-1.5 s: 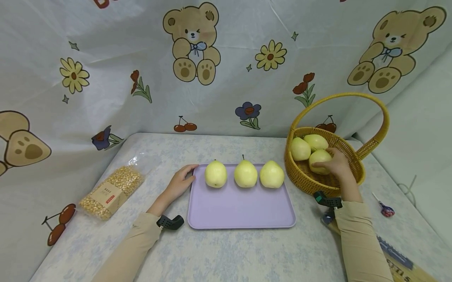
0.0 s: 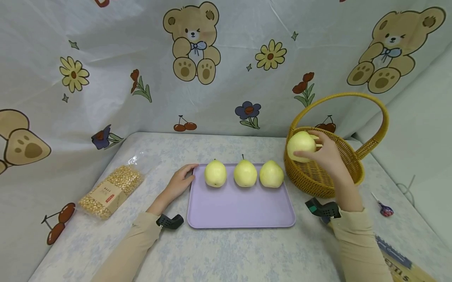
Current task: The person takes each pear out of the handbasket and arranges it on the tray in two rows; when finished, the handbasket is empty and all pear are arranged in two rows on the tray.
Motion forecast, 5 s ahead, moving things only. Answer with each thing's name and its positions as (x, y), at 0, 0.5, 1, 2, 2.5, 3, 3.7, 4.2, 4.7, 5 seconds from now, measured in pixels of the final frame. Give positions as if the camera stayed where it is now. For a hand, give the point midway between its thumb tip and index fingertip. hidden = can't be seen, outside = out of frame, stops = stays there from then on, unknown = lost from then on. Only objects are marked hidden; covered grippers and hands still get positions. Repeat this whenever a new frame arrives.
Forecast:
pale yellow pear: (302, 146) (278, 153) (249, 170) (220, 202) (218, 203) (216, 204) (212, 203) stops
right hand: (306, 140) (280, 148) (251, 166) (218, 198) (216, 198) (214, 199) (216, 198) (222, 190) (266, 146) (291, 133)

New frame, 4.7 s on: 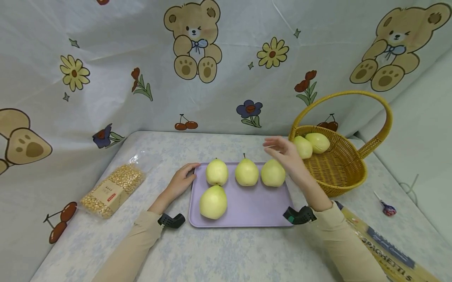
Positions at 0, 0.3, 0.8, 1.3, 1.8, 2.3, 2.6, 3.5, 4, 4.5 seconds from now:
pale yellow pear: (303, 147) (303, 147) (303, 147) (303, 147) (303, 147) (303, 147) (302, 149) (302, 150) (303, 143) (308, 139)
right hand: (268, 146) (293, 133) (306, 126) (307, 129) (309, 132) (307, 137) (305, 140) (304, 144) (306, 137) (311, 130)

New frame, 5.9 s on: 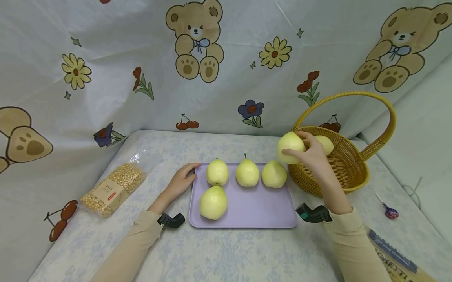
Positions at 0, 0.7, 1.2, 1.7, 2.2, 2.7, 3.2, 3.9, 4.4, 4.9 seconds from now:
pale yellow pear: (291, 148) (258, 177) (250, 196) (249, 204) (247, 207) stops
right hand: (294, 140) (259, 170) (250, 190) (247, 199) (247, 202) (247, 203) (249, 199) (280, 153) (307, 132) (321, 124)

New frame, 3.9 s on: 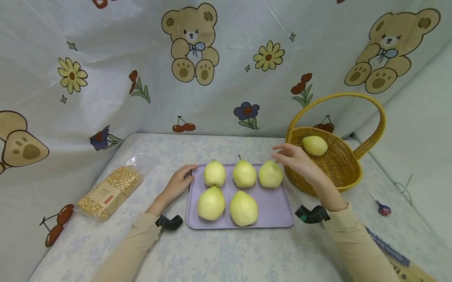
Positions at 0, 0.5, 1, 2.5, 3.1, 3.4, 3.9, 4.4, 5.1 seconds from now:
pale yellow pear: (315, 146) (315, 146) (315, 146) (314, 147) (314, 150) (314, 150) (314, 150) (313, 140) (304, 147)
right hand: (276, 153) (301, 133) (315, 124) (319, 137) (315, 145) (314, 148) (316, 149) (316, 134) (309, 142)

